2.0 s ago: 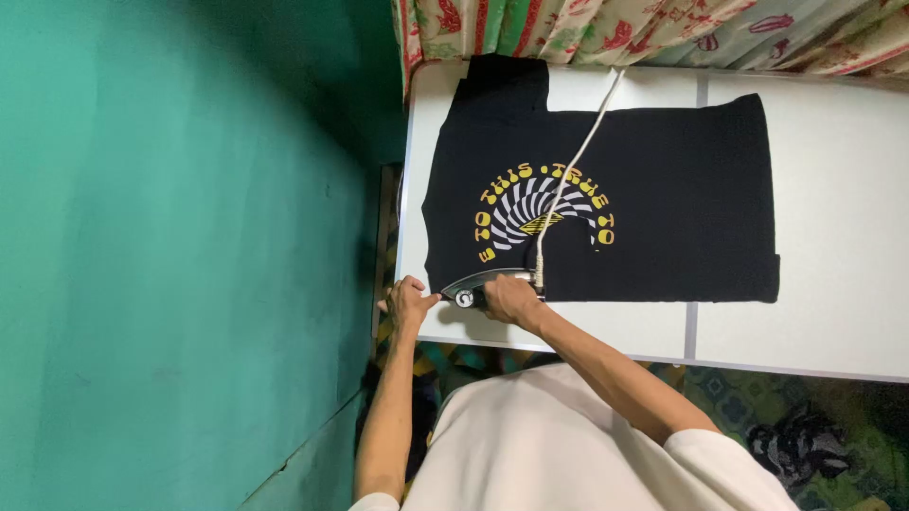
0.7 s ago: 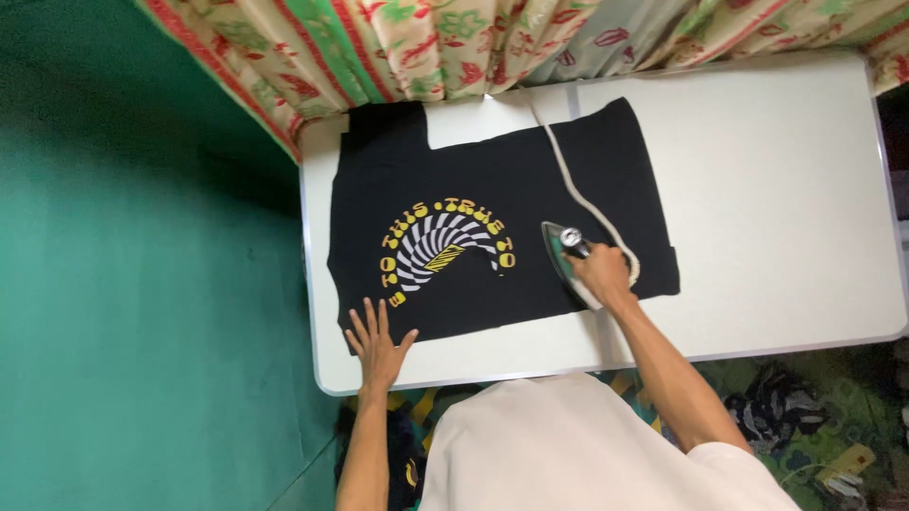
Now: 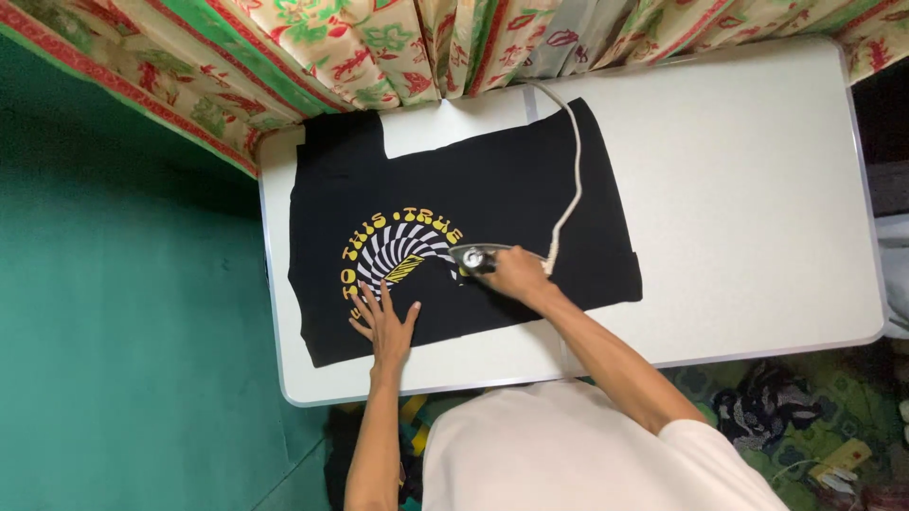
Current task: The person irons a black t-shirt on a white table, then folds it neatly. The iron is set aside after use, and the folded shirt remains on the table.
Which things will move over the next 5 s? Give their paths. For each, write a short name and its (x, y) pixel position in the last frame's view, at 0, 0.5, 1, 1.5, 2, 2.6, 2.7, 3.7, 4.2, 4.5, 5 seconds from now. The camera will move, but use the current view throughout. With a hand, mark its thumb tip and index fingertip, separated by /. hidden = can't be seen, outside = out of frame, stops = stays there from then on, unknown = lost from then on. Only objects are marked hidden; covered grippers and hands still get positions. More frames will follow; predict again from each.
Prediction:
silver and black clothes iron: (490, 264) (609, 213) (540, 222) (591, 201) (353, 297) (365, 275) (350, 296) (336, 233) (322, 220) (317, 227) (435, 188)
left hand: (419, 302)/(384, 281) (417, 309)/(381, 288) (410, 300)/(377, 280) (356, 316)/(347, 299) (322, 351)/(293, 309) (313, 347)/(290, 307) (310, 341)/(288, 306) (291, 290)/(266, 269) (286, 282)/(259, 260) (286, 266)/(269, 243) (302, 248)/(278, 225)
right hand: (481, 276)/(497, 269) (595, 207)/(611, 213) (526, 221)/(544, 220) (575, 194)/(595, 200) (353, 322)/(369, 299) (355, 293)/(374, 278) (352, 316)/(359, 300) (323, 251)/(349, 238) (314, 236)/(341, 227) (308, 236)/(332, 229) (420, 190)/(443, 191)

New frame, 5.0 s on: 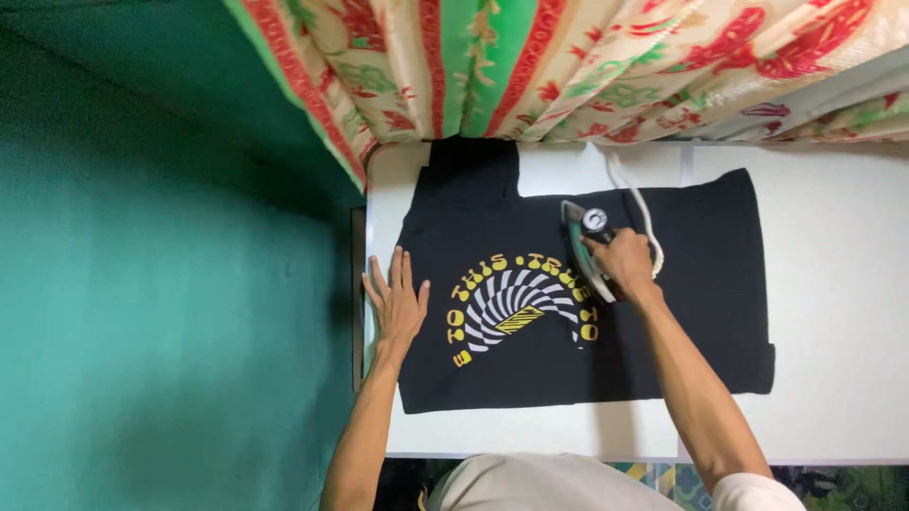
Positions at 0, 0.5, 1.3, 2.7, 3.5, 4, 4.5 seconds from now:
silver and black clothes iron: (595, 247) (623, 245) (719, 230) (724, 267) (746, 284) (745, 242) (715, 254)
left hand: (428, 282)/(407, 253) (466, 258)/(443, 226) (445, 279)/(419, 254) (457, 311)/(430, 285) (506, 296)/(472, 276) (534, 277)/(511, 249) (557, 280)/(540, 250)
right hand: (581, 247)/(600, 251) (614, 243)/(632, 247) (707, 227)/(730, 235) (718, 263)/(734, 268) (742, 286)/(752, 286) (735, 236)/(749, 242) (708, 252)/(717, 259)

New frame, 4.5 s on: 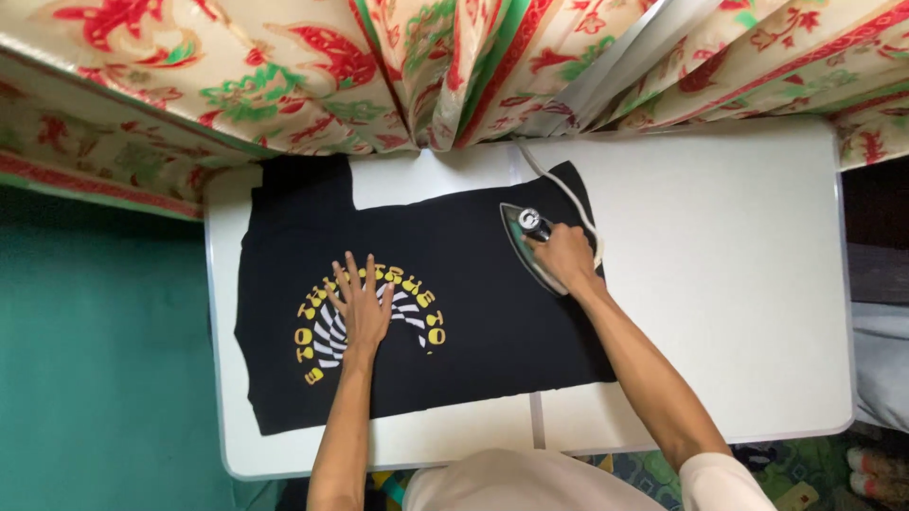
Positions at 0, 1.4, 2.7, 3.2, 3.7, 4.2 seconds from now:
silver and black clothes iron: (535, 244) (300, 295) (576, 220) (463, 304) (585, 265) (494, 374)
left hand: (391, 285)/(371, 257) (258, 323)/(232, 298) (311, 254)/(286, 227) (335, 318)/(304, 293) (316, 321)/(278, 304) (397, 378)/(373, 354)
right hand: (524, 244)/(542, 248) (293, 314)/(316, 304) (566, 209)/(589, 220) (453, 313)/(467, 313) (576, 261)/(594, 260) (492, 388)/(496, 380)

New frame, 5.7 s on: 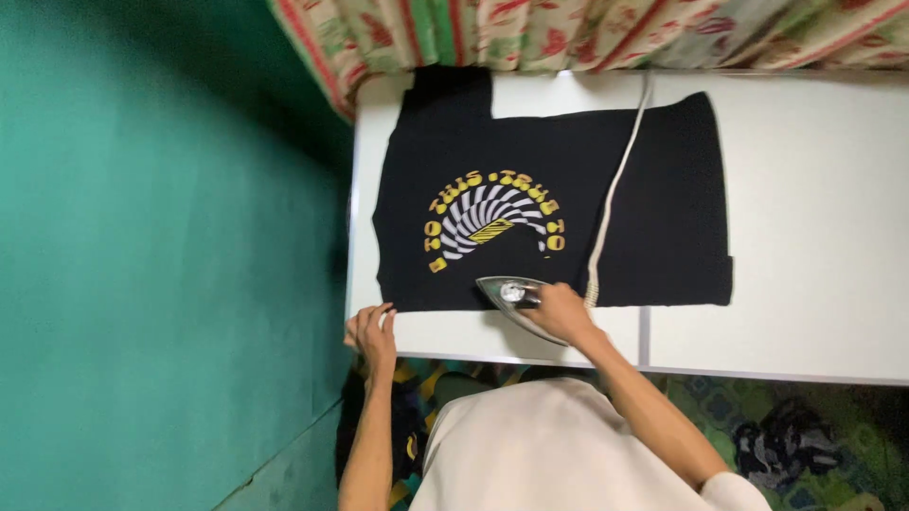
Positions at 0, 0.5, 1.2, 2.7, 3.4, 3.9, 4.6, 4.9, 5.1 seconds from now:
silver and black clothes iron: (525, 305) (444, 288) (461, 297) (520, 292) (530, 276) (468, 290) (453, 304) (537, 274) (513, 286)
left hand: (393, 310)/(392, 304) (386, 315)/(381, 314) (389, 313)/(384, 311) (427, 302)/(428, 284) (459, 311)/(442, 276) (386, 309)/(361, 291) (389, 312)/(354, 293) (387, 312)/(363, 288) (387, 315)/(387, 295)
right hand: (517, 314)/(535, 308) (443, 303)/(457, 294) (461, 320)/(474, 306) (512, 297)/(529, 298) (524, 282)/(541, 280) (468, 301)/(478, 290) (455, 323)/(466, 311) (528, 276)/(545, 277) (508, 291)/(520, 290)

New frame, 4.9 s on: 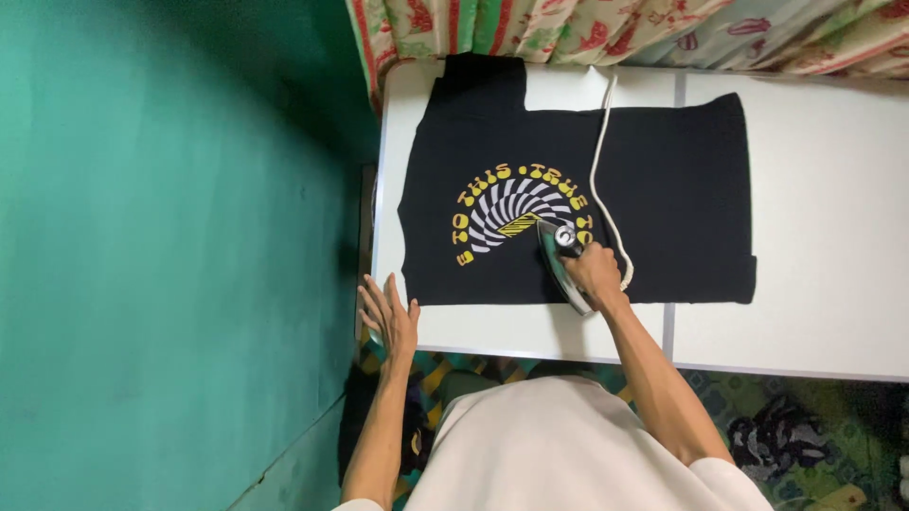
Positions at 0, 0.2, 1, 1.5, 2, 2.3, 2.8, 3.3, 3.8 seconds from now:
silver and black clothes iron: (568, 261) (543, 273) (523, 289) (650, 270) (690, 266) (762, 266) (764, 271) (841, 228) outside
left hand: (414, 299)/(392, 274) (415, 301)/(415, 281) (480, 298)/(467, 265) (493, 293)/(466, 258) (513, 280)/(485, 250) (524, 272)/(506, 245) (687, 301)/(664, 259) (705, 295)/(687, 255) (738, 286)/(729, 251)
right hand: (559, 263)/(575, 264) (538, 278)/(548, 277) (516, 300)/(528, 297) (639, 265)/(653, 271) (680, 265)/(690, 269) (747, 261)/(754, 270) (754, 277)/(753, 282) (822, 227)/(826, 239) (905, 188)/outside

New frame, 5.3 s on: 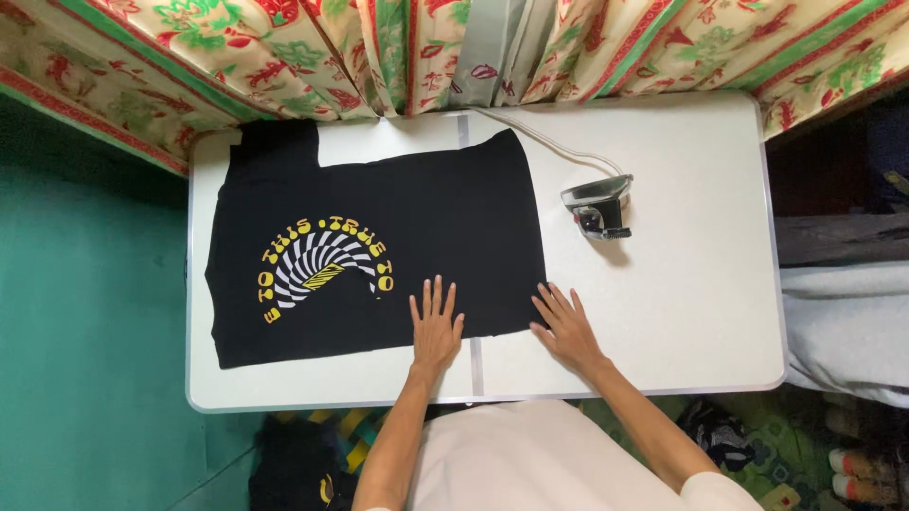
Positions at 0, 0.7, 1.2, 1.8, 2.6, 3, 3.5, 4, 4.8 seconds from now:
left hand: (464, 315)/(456, 285) (462, 322)/(450, 291) (473, 322)/(463, 290) (460, 330)/(448, 298) (424, 328)/(406, 299) (435, 331)/(420, 298) (435, 330)/(413, 298) (444, 335)/(434, 303) (297, 360)/(279, 335)
right hand: (529, 323)/(530, 296) (467, 316)/(471, 284) (472, 315)/(479, 283) (466, 320)/(471, 287) (510, 310)/(527, 277) (493, 314)/(503, 279) (480, 316)/(489, 280) (454, 327)/(451, 296) (453, 323)/(455, 294)

